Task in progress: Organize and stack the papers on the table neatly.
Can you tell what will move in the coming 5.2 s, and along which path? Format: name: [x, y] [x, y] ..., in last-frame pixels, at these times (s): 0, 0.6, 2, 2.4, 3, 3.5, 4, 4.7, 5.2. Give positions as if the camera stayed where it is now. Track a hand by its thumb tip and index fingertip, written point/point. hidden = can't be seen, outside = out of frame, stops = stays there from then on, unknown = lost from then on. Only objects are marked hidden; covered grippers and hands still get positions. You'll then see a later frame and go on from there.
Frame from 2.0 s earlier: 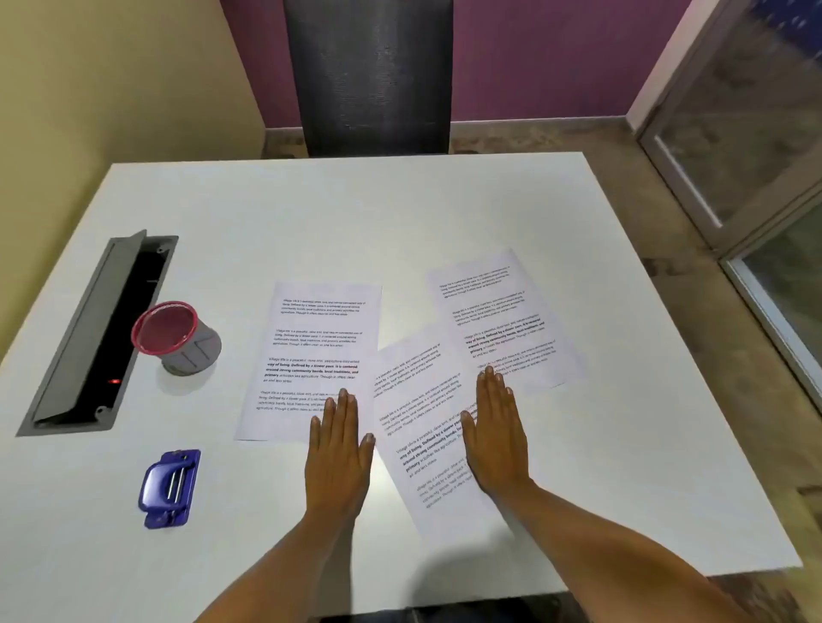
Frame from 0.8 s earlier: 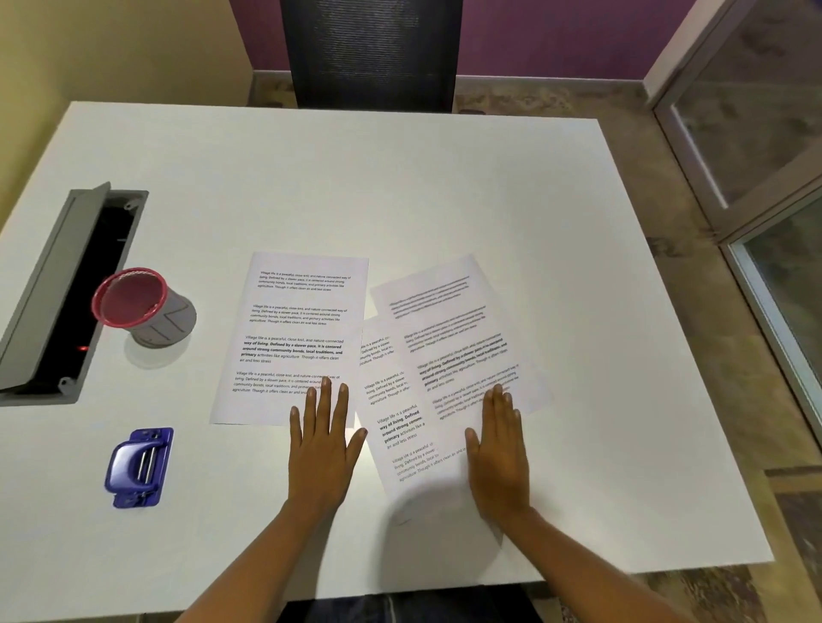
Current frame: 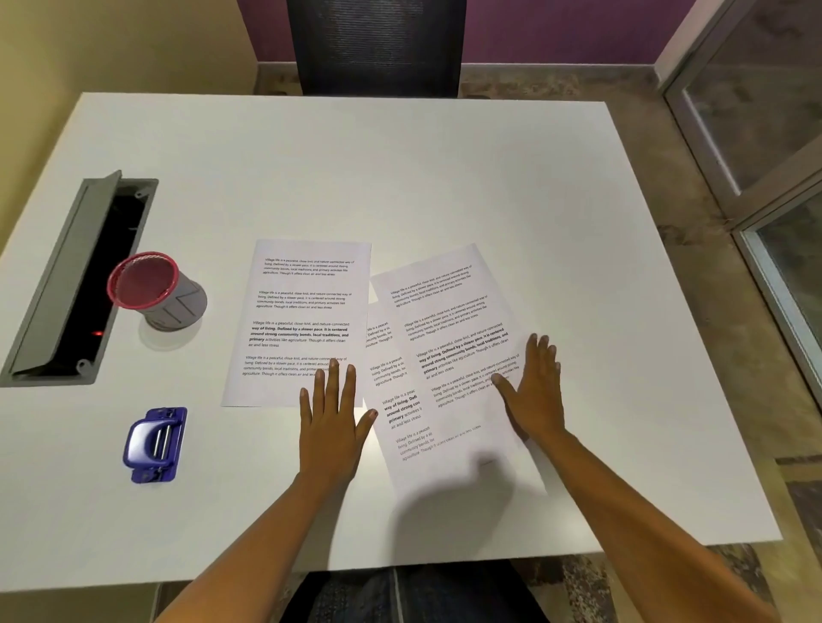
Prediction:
printed white paper sheet: [455, 334] [427, 379] [340, 291] [317, 318] [314, 312] [316, 311] [350, 298] [407, 255] [415, 272]
printed white paper sheet: [411, 402] [437, 408] [321, 295] hidden hidden hidden hidden hidden hidden
printed white paper sheet: [302, 320] [302, 320] [272, 331] hidden hidden hidden hidden hidden hidden
left hand: [372, 404]/[344, 370] [374, 403]/[348, 373] [212, 353]/[235, 339] [255, 358]/[241, 349] [279, 358]/[255, 348] [288, 361]/[262, 348] [307, 325]/[268, 317] [326, 237]/[327, 229] [337, 258]/[342, 253]
right hand: [495, 374]/[536, 338] [463, 409]/[500, 377] [406, 310]/[406, 304] [367, 342]/[373, 327] [348, 340]/[367, 337] [331, 321]/[352, 320] [409, 309]/[401, 296] [462, 253]/[472, 230] [475, 265]/[483, 245]

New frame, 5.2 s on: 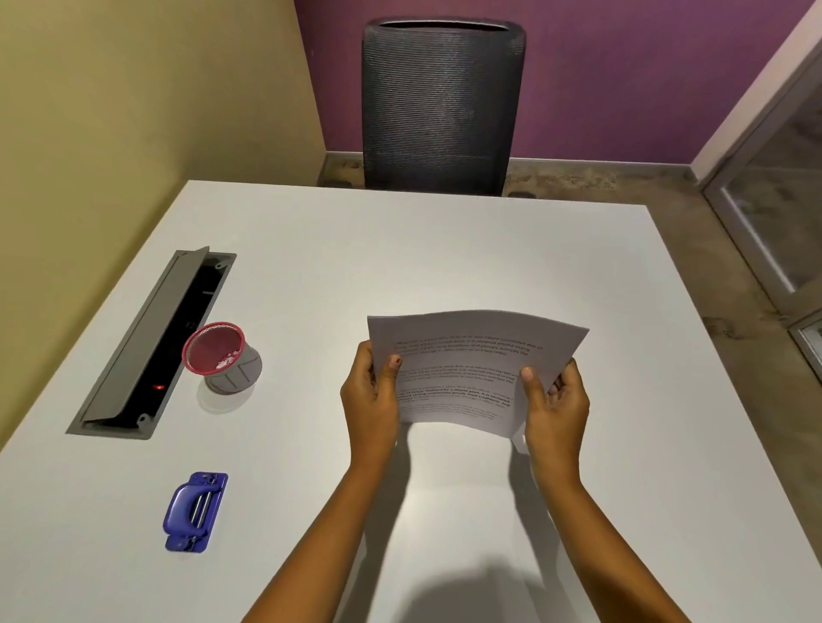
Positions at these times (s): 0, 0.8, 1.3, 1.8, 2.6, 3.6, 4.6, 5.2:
printed white paper sheet: [467, 372] [430, 359] [428, 332] [454, 378] [453, 380] [430, 380] [452, 371] [469, 365]
left hand: [396, 353]/[402, 351] [357, 351]/[360, 346] [340, 364]/[336, 347] [340, 348]/[348, 333] [346, 377]/[349, 381] [340, 382]/[343, 376] [352, 405]/[362, 389] [387, 360]/[396, 342]
right hand: [525, 368]/[535, 352] [510, 409]/[550, 390] [523, 406]/[527, 392] [563, 373]/[560, 369] [552, 399]/[550, 389] [533, 431]/[552, 422] [512, 393]/[510, 383] [532, 380]/[529, 371]

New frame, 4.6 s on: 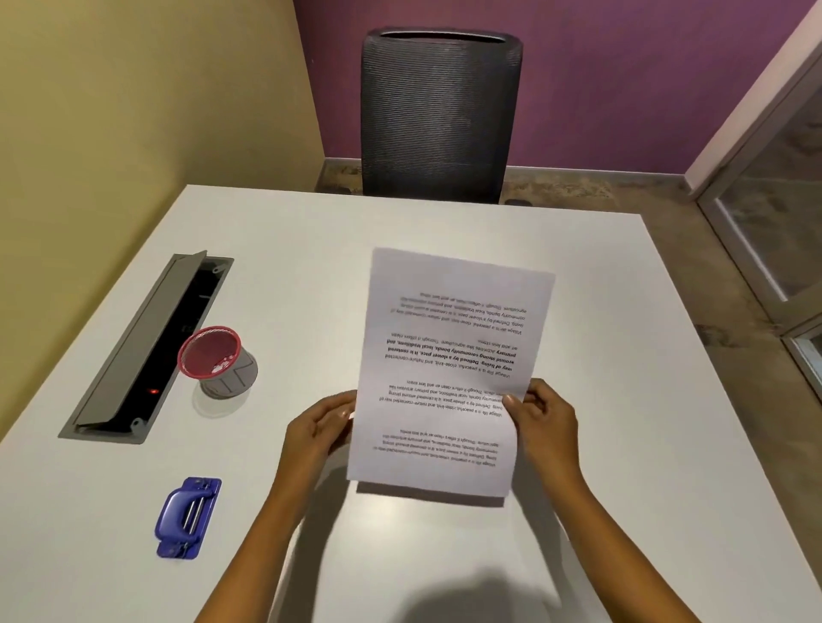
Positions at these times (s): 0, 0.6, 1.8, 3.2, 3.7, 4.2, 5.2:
printed white paper sheet: [447, 376] [464, 370] [474, 380] [443, 366] [442, 389] [447, 390] [418, 398]
left hand: [347, 410]/[357, 394] [382, 365]/[391, 347] [404, 384]/[410, 372] [334, 373]/[340, 365] [337, 392]/[345, 384] [344, 394]/[351, 392] [346, 468]/[350, 476]
right hand: [507, 399]/[504, 389] [527, 386]/[524, 377] [532, 399]/[530, 390] [541, 390]/[541, 383] [544, 402]/[545, 394] [548, 402]/[549, 395] [458, 450]/[462, 439]

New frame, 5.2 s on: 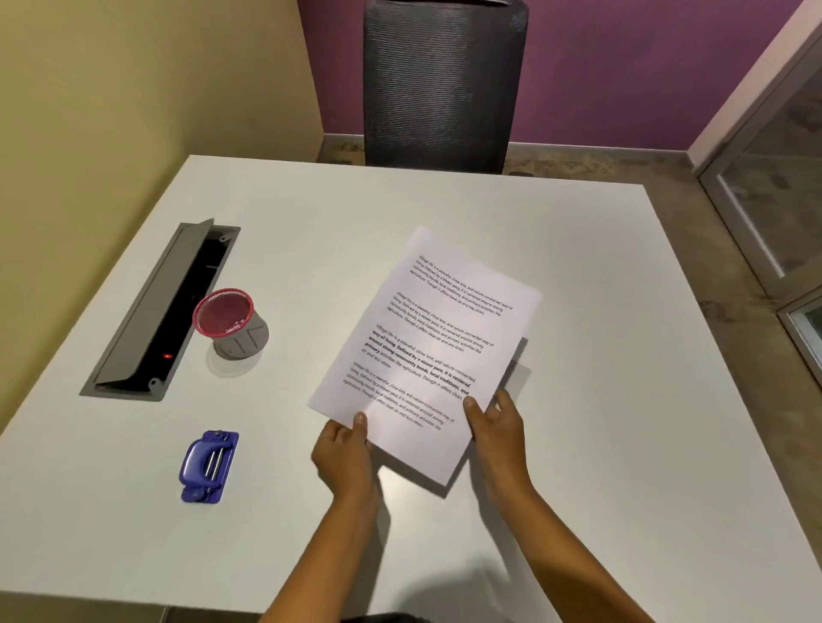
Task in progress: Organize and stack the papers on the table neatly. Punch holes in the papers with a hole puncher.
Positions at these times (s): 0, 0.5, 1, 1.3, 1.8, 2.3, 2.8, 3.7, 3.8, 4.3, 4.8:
printed white paper sheet: [428, 352] [438, 409] [439, 415] [431, 424] [436, 432] [441, 435] [440, 428] [432, 421] [431, 424] [417, 429] [419, 430]
blue hole punch: [208, 466] [208, 466] [207, 464] [211, 464] [270, 444] [344, 429] stops
left hand: [360, 417]/[365, 424] [302, 472]/[306, 460] [197, 461]/[192, 453] [184, 454]/[180, 467] [253, 435]/[255, 439] [335, 417]/[337, 428] [338, 418]/[329, 418] [340, 419]/[338, 422] stops
right hand: [466, 399]/[470, 390] [482, 434]/[483, 423] [489, 438]/[491, 426] [482, 453]/[483, 439] [486, 463]/[487, 447] [492, 462]/[491, 447] [490, 458]/[491, 447] [482, 450]/[482, 435] [481, 450]/[482, 435] [469, 453]/[470, 439] [467, 455]/[471, 452]

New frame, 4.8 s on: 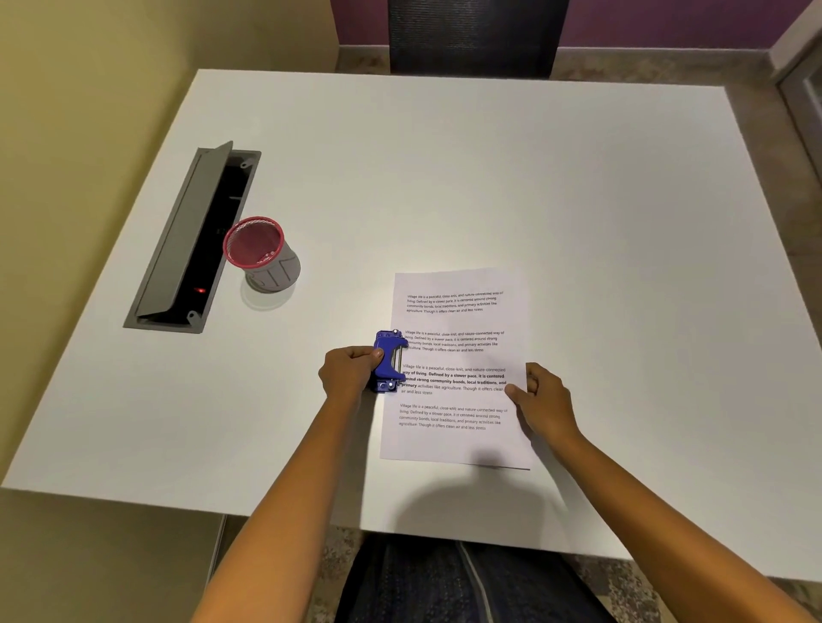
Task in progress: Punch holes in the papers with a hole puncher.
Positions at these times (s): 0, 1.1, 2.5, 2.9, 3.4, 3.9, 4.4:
right hand: [510, 389]/[515, 385] [510, 395]/[509, 389] [518, 384]/[539, 391] stops

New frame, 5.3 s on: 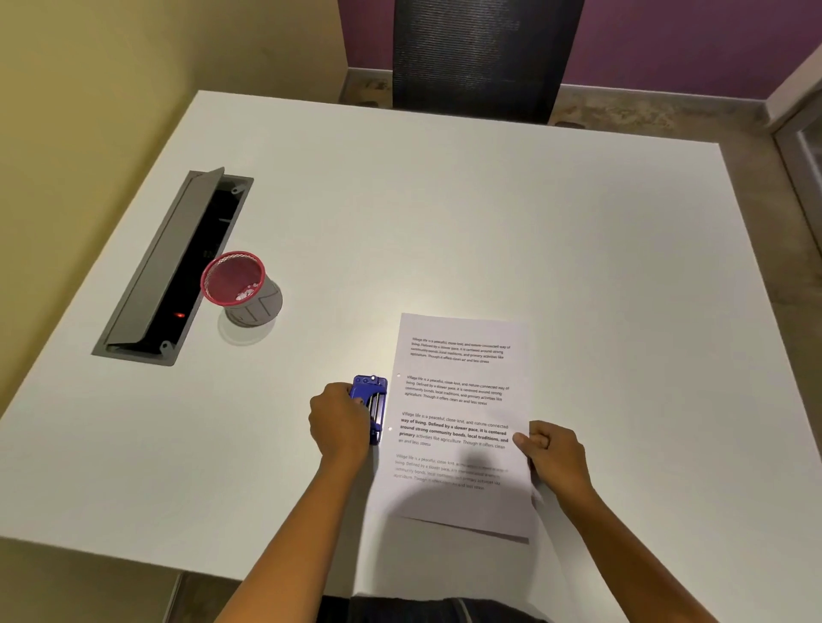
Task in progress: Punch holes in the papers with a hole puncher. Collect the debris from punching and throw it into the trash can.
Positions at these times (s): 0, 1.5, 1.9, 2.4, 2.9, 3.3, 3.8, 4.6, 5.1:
printed white paper sheet: [457, 419] [510, 400] [512, 415] [529, 398] [556, 366] [613, 293] [618, 285] [609, 287] [615, 292]
left hand: [349, 406]/[360, 408] [370, 374]/[407, 397] [428, 357]/[425, 361] [388, 346]/[394, 350] [456, 361]/[452, 377] [532, 291]/[524, 306] [548, 285]/[544, 292] [553, 292]/[543, 296] [466, 347]/[460, 352]
right hand: [518, 438]/[540, 453] [582, 439]/[580, 439] [587, 447]/[584, 443] [609, 439]/[607, 432] [629, 393]/[632, 394] [675, 309]/[682, 310] [665, 302]/[672, 304] [663, 310]/[671, 304] [566, 397]/[575, 376]

